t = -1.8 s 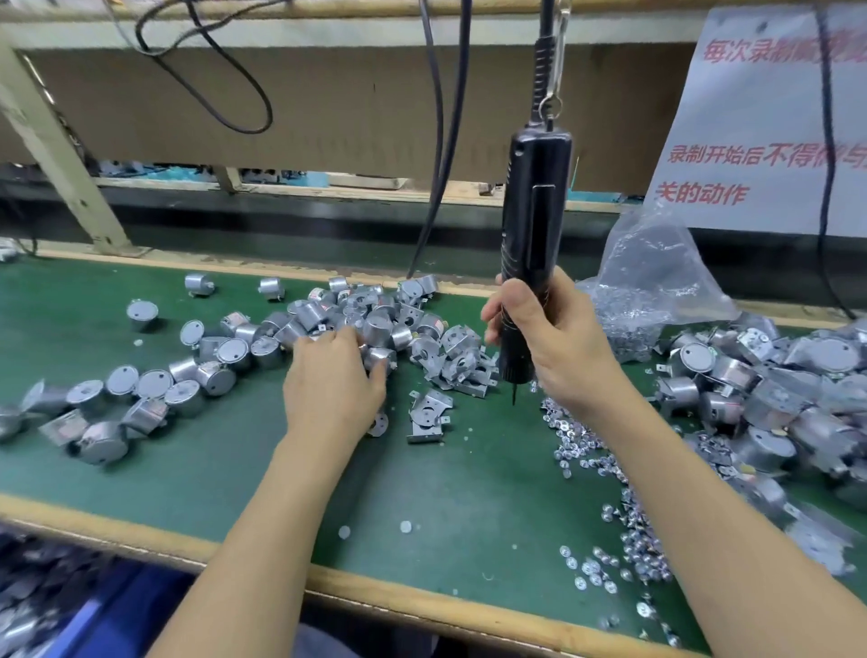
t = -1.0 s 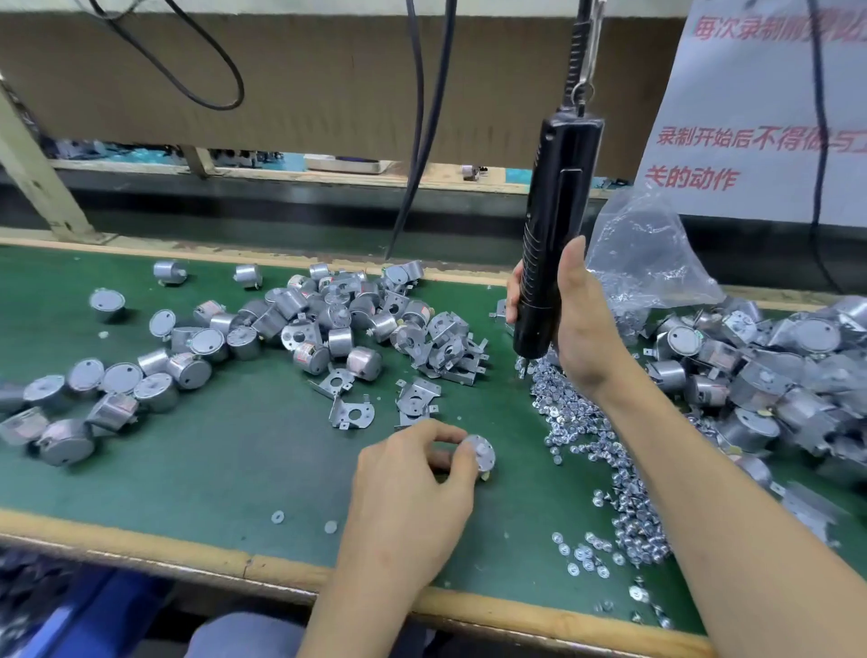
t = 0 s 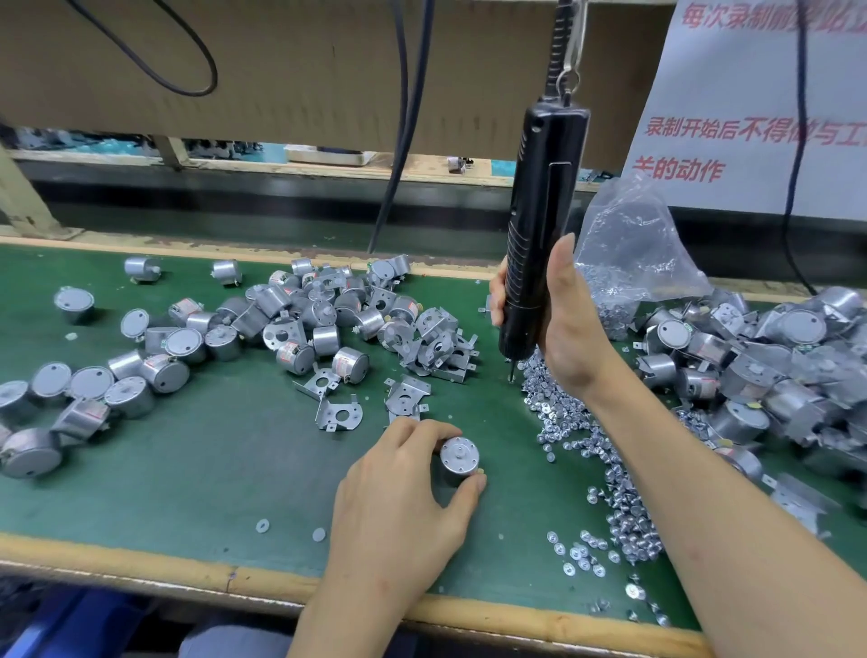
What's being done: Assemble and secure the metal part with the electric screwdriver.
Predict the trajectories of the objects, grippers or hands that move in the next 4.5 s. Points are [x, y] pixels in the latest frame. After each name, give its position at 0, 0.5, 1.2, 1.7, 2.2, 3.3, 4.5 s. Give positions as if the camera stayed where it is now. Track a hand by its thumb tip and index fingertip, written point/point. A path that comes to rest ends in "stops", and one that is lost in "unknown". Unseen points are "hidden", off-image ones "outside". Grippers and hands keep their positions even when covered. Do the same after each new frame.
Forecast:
black electric screwdriver: [540, 225] [536, 226] [537, 229] [528, 233] [535, 233] [525, 223] [520, 224]
metal mounting bracket: [406, 396] [406, 396] [406, 396] [406, 396] [406, 396] [412, 396] [351, 363]
small silver screw: [511, 381] [508, 394] [507, 391] [503, 393] [502, 390] [496, 396] [494, 402]
left hand: [488, 473]/[466, 439] [487, 473]/[465, 439] [486, 472]/[465, 443] [488, 471]/[464, 441] [487, 472]/[465, 440] [395, 396]/[400, 395] [357, 367]/[361, 333]
right hand: [552, 230]/[492, 286] [549, 234]/[486, 289] [550, 237]/[490, 289] [542, 243]/[483, 296] [546, 240]/[486, 292] [549, 251]/[475, 291] [547, 253]/[468, 294]

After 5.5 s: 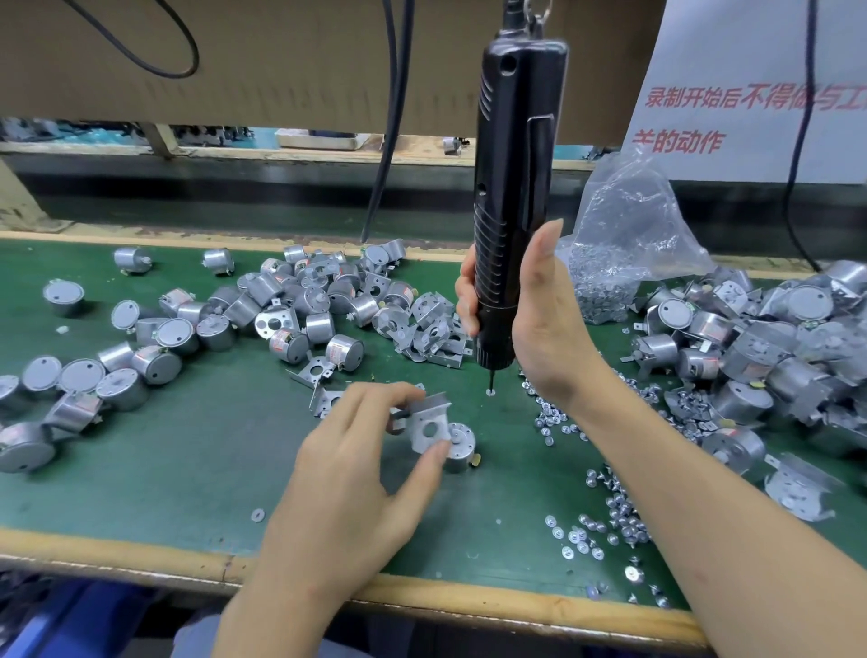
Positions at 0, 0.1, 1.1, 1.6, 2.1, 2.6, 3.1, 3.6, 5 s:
black electric screwdriver: [512, 198] [523, 195] [508, 199] [506, 200] [494, 210] [473, 209] [465, 209] [551, 171] [542, 201]
metal mounting bracket: [425, 422] [449, 429] [455, 435] stops
small silver screw: [490, 392] [492, 397] [459, 421] [455, 421] [452, 422] [452, 422] [452, 426] hidden hidden
left hand: [441, 444]/[426, 402] [466, 453]/[447, 410] [478, 462]/[454, 413] [479, 463]/[454, 415] [480, 461]/[453, 412] [474, 458]/[460, 413] [474, 462]/[458, 416] [478, 462]/[467, 415] [481, 461]/[473, 413]
right hand: [547, 212]/[458, 280] [565, 206]/[461, 280] [558, 228]/[442, 304] [548, 231]/[437, 308] [535, 232]/[432, 306] [513, 218]/[429, 310] [501, 219]/[428, 316] [605, 188]/[487, 263] [563, 215]/[492, 270]

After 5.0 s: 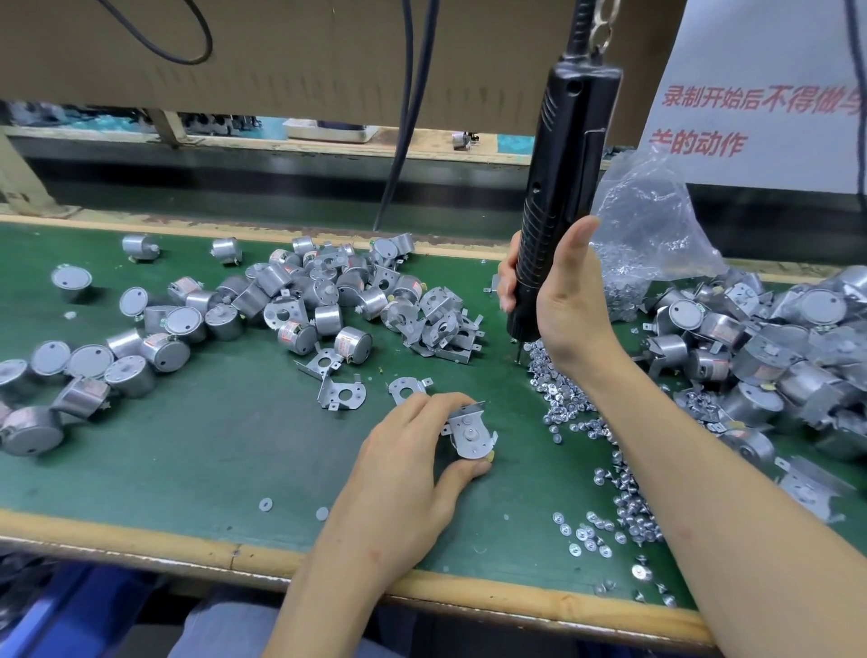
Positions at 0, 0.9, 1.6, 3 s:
black electric screwdriver: [561, 197] [555, 198] [551, 199] [512, 223]
small silver screw: [516, 364] [519, 363] [482, 440] [470, 450]
right hand: [583, 210]/[505, 266] [582, 208]/[509, 269] [620, 219]/[483, 318] [556, 229]/[449, 348]

